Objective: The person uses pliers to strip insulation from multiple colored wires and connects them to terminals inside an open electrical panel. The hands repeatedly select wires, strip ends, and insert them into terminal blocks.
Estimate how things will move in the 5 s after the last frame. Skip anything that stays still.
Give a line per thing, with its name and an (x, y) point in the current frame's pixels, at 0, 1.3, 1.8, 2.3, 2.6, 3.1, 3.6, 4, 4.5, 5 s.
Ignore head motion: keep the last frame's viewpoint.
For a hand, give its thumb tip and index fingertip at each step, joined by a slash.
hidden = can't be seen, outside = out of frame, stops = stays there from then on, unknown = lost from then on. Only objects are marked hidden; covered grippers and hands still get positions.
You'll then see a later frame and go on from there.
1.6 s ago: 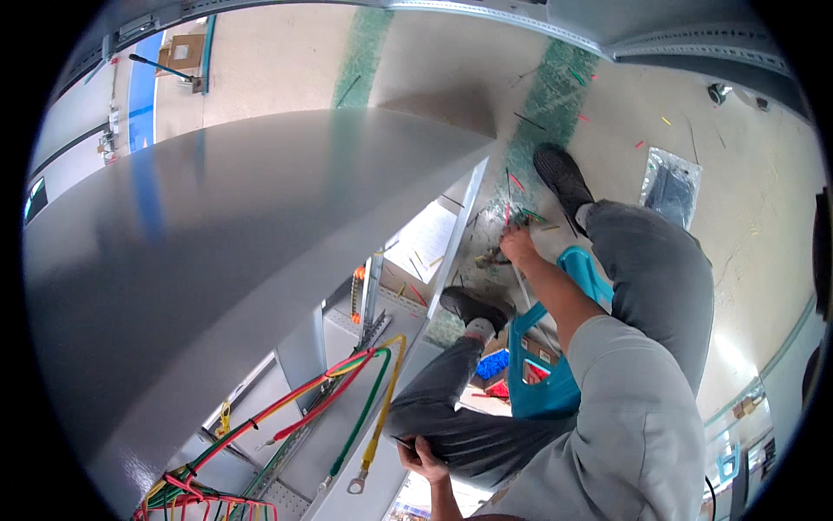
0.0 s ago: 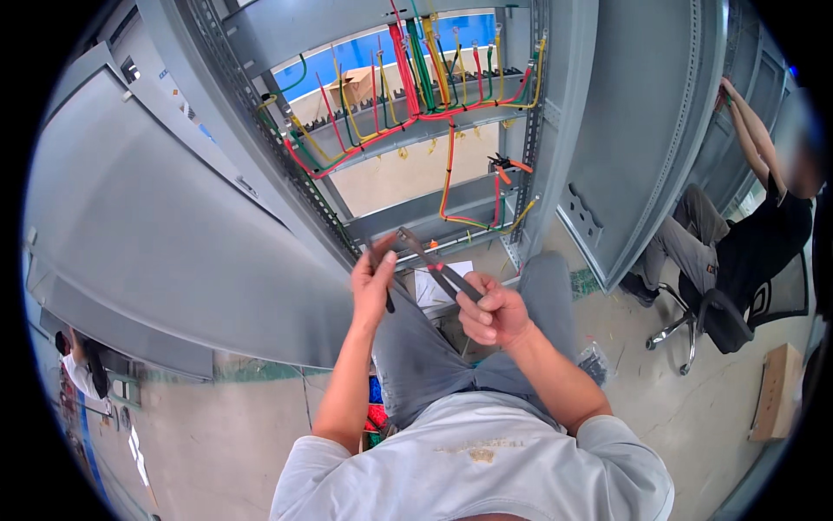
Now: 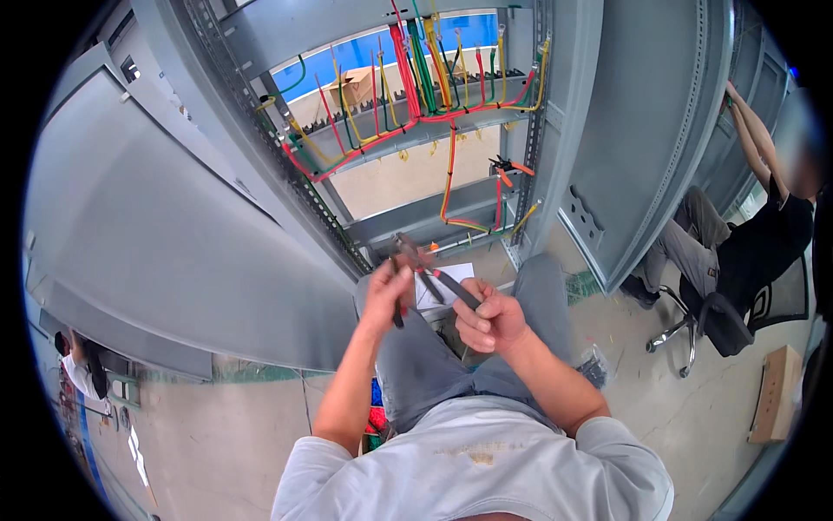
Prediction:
black-handled pliers: (394, 289) (366, 75) (367, 76) (376, 71) (376, 68) (373, 69) (373, 77) (372, 80) (380, 144) (389, 206)
red and black needle-nose pliers: (429, 271) (412, 76) (410, 78) (412, 75) (411, 71) (414, 71) (421, 80) (434, 85) (449, 164) (462, 242)
left hand: (404, 271)/(412, 258) (387, 70)/(382, 68) (386, 69)/(378, 62) (390, 67)/(384, 61) (393, 65)/(387, 61) (389, 60)/(382, 62) (390, 67)/(386, 66) (387, 72)/(382, 70) (400, 77)/(395, 77) (408, 190)/(410, 189)
right hand: (487, 305)/(491, 303) (411, 93)/(425, 94) (404, 82)/(415, 88) (403, 83)/(418, 91) (399, 82)/(422, 92) (414, 93)/(427, 95) (412, 95)/(426, 94) (429, 102)/(440, 92) (436, 111)/(446, 107) (466, 260)/(451, 238)

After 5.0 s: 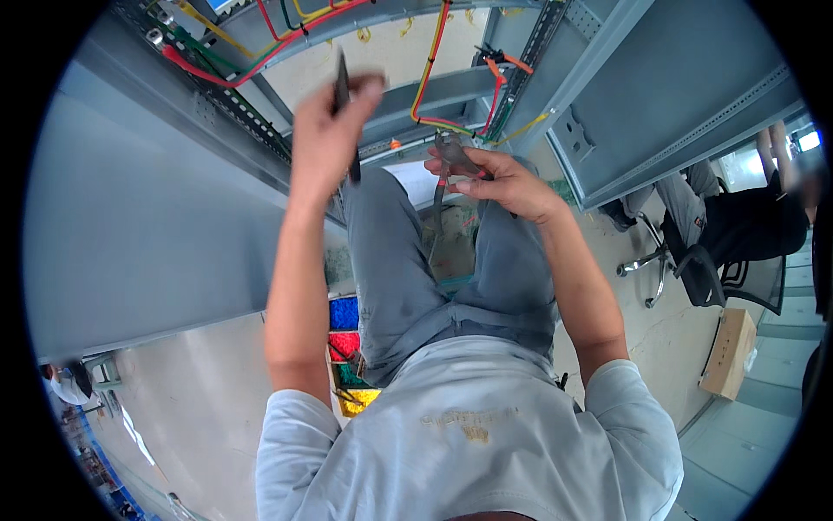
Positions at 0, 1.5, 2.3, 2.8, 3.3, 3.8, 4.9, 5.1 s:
black-handled pliers: (344, 111) (341, 234) outside outside outside (316, 17) stops
red and black needle-nose pliers: (453, 162) (419, 240) outside outside outside outside outside outside
left hand: (374, 85)/(375, 82) (359, 237)/(363, 231) outside outside outside outside outside outside
right hand: (460, 189)/(436, 153) (413, 232)/(403, 229) (422, 23)/(422, 42) outside outside outside outside outside

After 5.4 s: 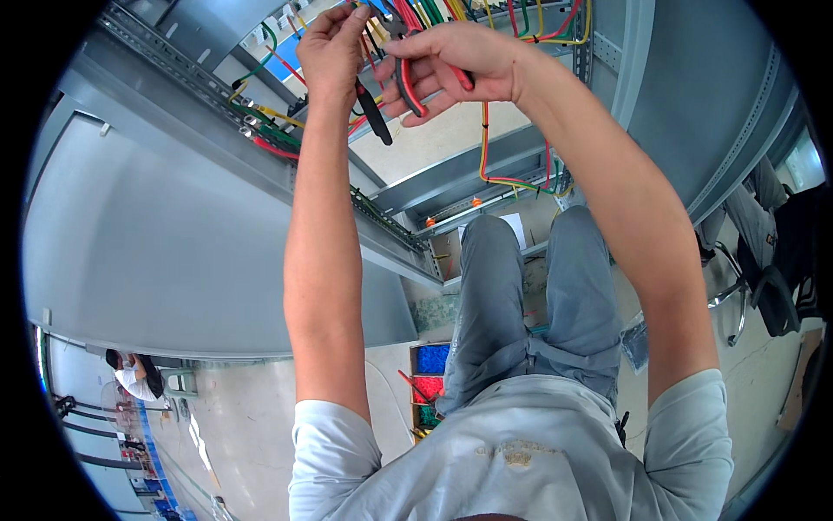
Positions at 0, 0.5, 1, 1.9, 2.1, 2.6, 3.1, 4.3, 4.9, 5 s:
black-handled pliers: (372, 112) (383, 128) (381, 135) (378, 112) (374, 112) (388, 109) (383, 106) (385, 115) (460, 280) (465, 282)
red and black needle-nose pliers: (405, 42) (380, 33) (373, 43) (404, 31) (401, 33) (394, 32) (430, 36) (416, 27) (499, 285) (493, 290)
yellow wire: (379, 29) hidden hidden (381, 47) (378, 49) (377, 45) (377, 40) (374, 42) hidden hidden
left hand: (361, 10)/(355, 10) (359, 16)/(365, 8) (344, 23)/(349, 20) (367, 16)/(365, 11) (365, 17)/(364, 11) (364, 16)/(367, 10) (357, 10)/(360, 7) (355, 18)/(357, 13) (425, 239)/(442, 237) (432, 251)/(447, 244)
right hand: (387, 46)/(388, 80) (381, 25)/(342, 60) (363, 41)/(359, 73) (385, 50)/(415, 69) (380, 47)/(408, 70) (371, 44)/(393, 73) (411, 49)/(415, 71) (401, 45)/(411, 67) (486, 314)/(496, 302) (483, 316)/(490, 306)

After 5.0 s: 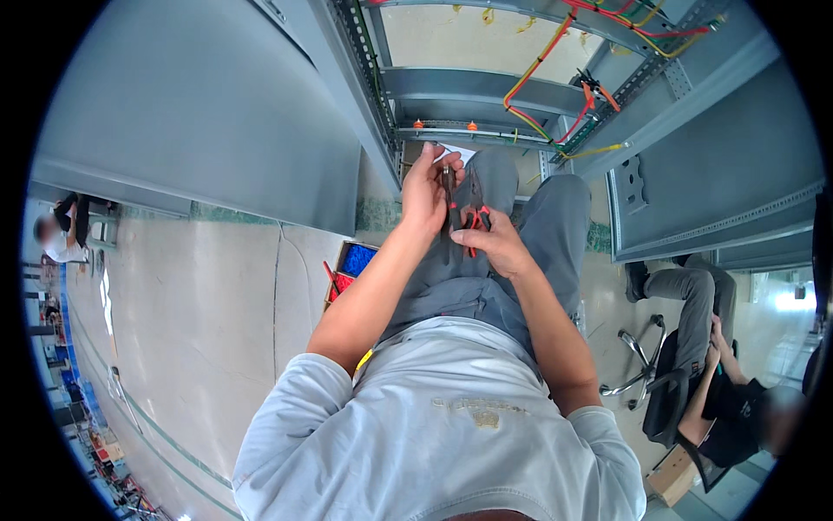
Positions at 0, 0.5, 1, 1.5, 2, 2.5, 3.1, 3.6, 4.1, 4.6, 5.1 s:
black-handled pliers: (449, 193) (423, 228) (440, 157) (439, 132) (431, 130) stops
red and black needle-nose pliers: (476, 212) (477, 210) (535, 216) (538, 217) (537, 220) (562, 183) (562, 167) (580, 86) outside outside outside
left hand: (427, 147)/(441, 149) (424, 210)/(425, 214) (437, 170)/(435, 162) (435, 136)/(436, 131) (436, 136)/(430, 128) outside outside outside outside outside outside
right hand: (456, 234)/(464, 229) (467, 210)/(464, 215) (525, 217)/(522, 218) (530, 221)/(525, 219) (528, 225)/(523, 221) (552, 192)/(544, 180) (555, 183)/(538, 175) (572, 97)/(560, 110) outside outside outside

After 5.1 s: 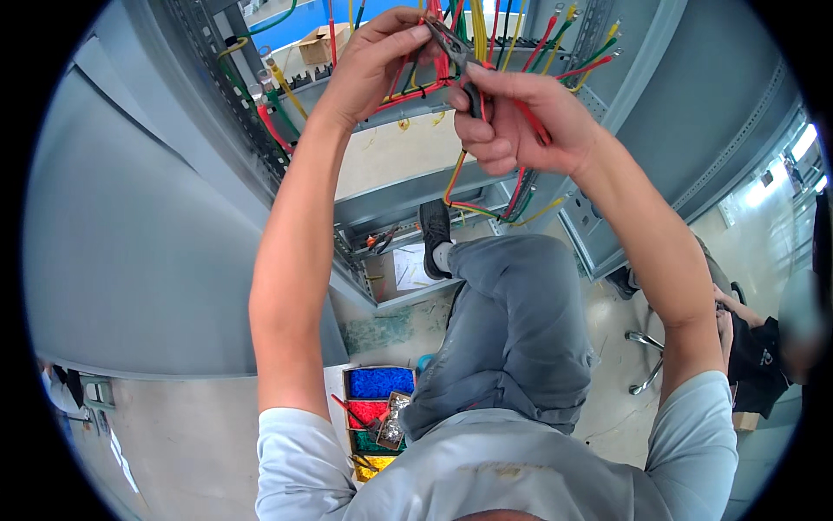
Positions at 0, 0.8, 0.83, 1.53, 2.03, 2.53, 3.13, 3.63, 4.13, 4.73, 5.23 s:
red and black needle-nose pliers: (469, 65) (496, 64) (491, 68) (471, 82) (470, 85) (449, 95) (502, 75) (498, 28) (493, 19) (505, 34) (432, 56)
red wire: (398, 76) (445, 20) (441, 23) (435, 28) (434, 30) (418, 36) (430, 7) outside stops
dark green wire: (410, 74) (410, 74) (410, 74) (410, 74) (410, 74) (410, 74) (410, 74) (426, 21) (442, 12) (432, 32) (408, 23)
left hand: (417, 30)/(434, 20) (454, 38)/(459, 25) (453, 38)/(457, 25) (432, 45)/(441, 34) (430, 48)/(437, 37) (414, 58)/(425, 44) (427, 33)/(413, 22) (441, 12)/outside (450, 10)/outside (447, 13)/outside (401, 26)/(409, 7)
right hand: (479, 65)/(470, 106) (484, 82)/(496, 91) (483, 82)/(494, 90) (479, 101)/(490, 97) (472, 103)/(485, 101) (432, 131)/(455, 148) (497, 85)/(502, 89) (510, 46)/(524, 45) (511, 41)/(524, 31) (486, 55)/(502, 68) (428, 61)/(423, 93)

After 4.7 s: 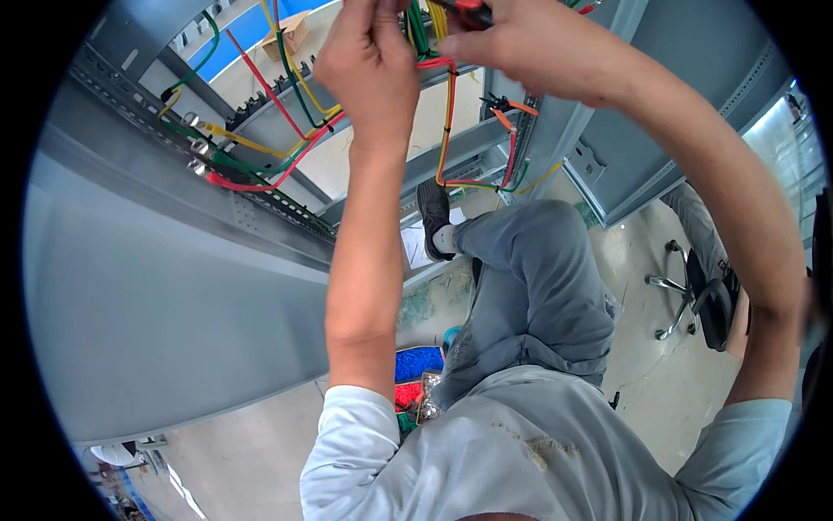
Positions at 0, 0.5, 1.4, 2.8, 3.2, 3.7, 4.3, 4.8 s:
red and black needle-nose pliers: (465, 9) (375, 65) (428, 25) (410, 23) (482, 186) (486, 262) (505, 220) (416, 84)
red wire: outside outside outside outside outside outside (359, 47) (361, 41)
dark green wire: (375, 26) (344, 22) (367, 58) (368, 61) (366, 47) (384, 47) (364, 5) (364, 5)
left hand: outside (335, 30)/(341, 4) (357, 4)/outside (358, 3)/outside outside (337, 7)/outside (348, 23)/(340, 15) (361, 37)/(374, 19)
right hand: (446, 42)/(469, 52) (372, 73)/(375, 118) (425, 50)/(456, 62) (381, 63)/(421, 78) (478, 200)/(466, 211) (488, 281)/(465, 269) (503, 234)/(491, 228) (412, 100)/(399, 131)

